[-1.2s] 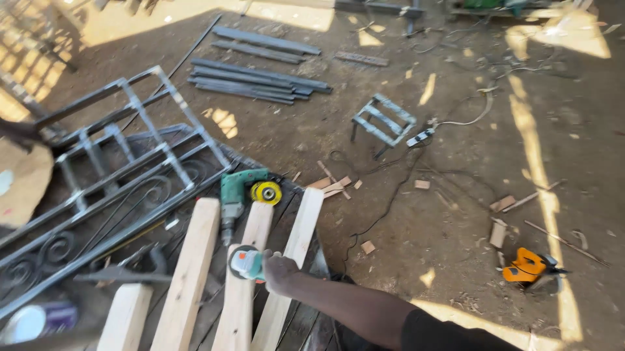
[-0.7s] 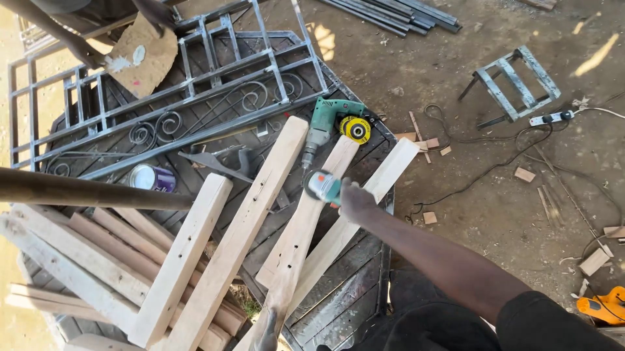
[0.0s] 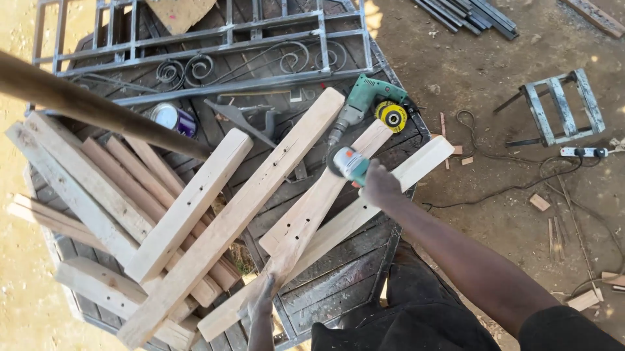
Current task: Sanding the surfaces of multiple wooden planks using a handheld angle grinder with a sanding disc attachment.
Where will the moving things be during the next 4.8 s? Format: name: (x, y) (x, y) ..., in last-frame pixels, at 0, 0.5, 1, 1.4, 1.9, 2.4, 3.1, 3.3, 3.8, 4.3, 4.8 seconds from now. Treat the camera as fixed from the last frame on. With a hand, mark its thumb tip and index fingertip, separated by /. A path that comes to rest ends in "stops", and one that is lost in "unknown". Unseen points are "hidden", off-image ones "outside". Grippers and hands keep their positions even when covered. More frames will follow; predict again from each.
teal and white angle grinder: (352, 166) (312, 226) (286, 273) (308, 234) (284, 272) (282, 274) (274, 286) (265, 293) (269, 283) (309, 241) (265, 305)
curved wooden plank with two holes: (312, 210) (299, 235) (297, 236) (291, 247) (291, 246) (291, 244) (284, 256) stops
left hand: (275, 259)/(265, 276) (277, 284)/(244, 306) (267, 304)/(255, 303) (264, 307)/(254, 305) (262, 308)/(252, 307) (262, 306)/(252, 305) (240, 330)/(253, 310) outside/(249, 315) (252, 320)/(258, 310) (265, 313)/(260, 308) outside/(252, 317)
right hand: (364, 191)/(372, 171) (335, 243)/(335, 226) (310, 287)/(307, 268) (328, 256)/(332, 230) (307, 288)/(305, 264) (304, 292)/(302, 268) (298, 302)/(293, 274) (289, 309)/(283, 281) (291, 297)/(286, 269) (323, 268)/(331, 232) (290, 318)/(283, 294)

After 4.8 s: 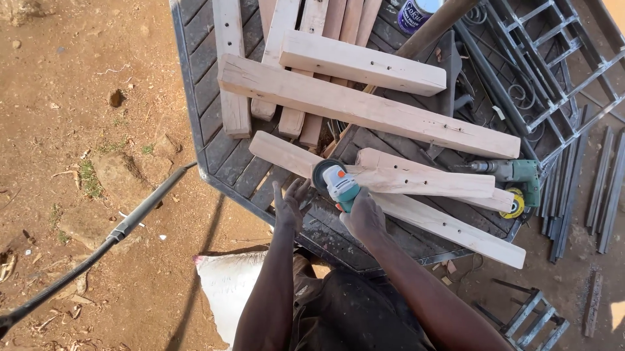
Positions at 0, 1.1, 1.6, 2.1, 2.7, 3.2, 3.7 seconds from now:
teal and white angle grinder: (339, 185) (398, 185) (351, 171) (382, 181) (362, 172) (414, 190) (368, 175)
left hand: (273, 183)/(299, 178) (320, 188)/(305, 179) (320, 187)/(310, 179) (318, 185)/(311, 179) (291, 178)/(312, 181) (322, 187)/(313, 182) (318, 183)/(313, 179)
right hand: (345, 214)/(358, 196) (391, 212)/(416, 197) (351, 199)/(373, 176) (376, 208)/(399, 192) (361, 200)/(381, 181) (401, 214)/(436, 200) (365, 202)/(384, 184)

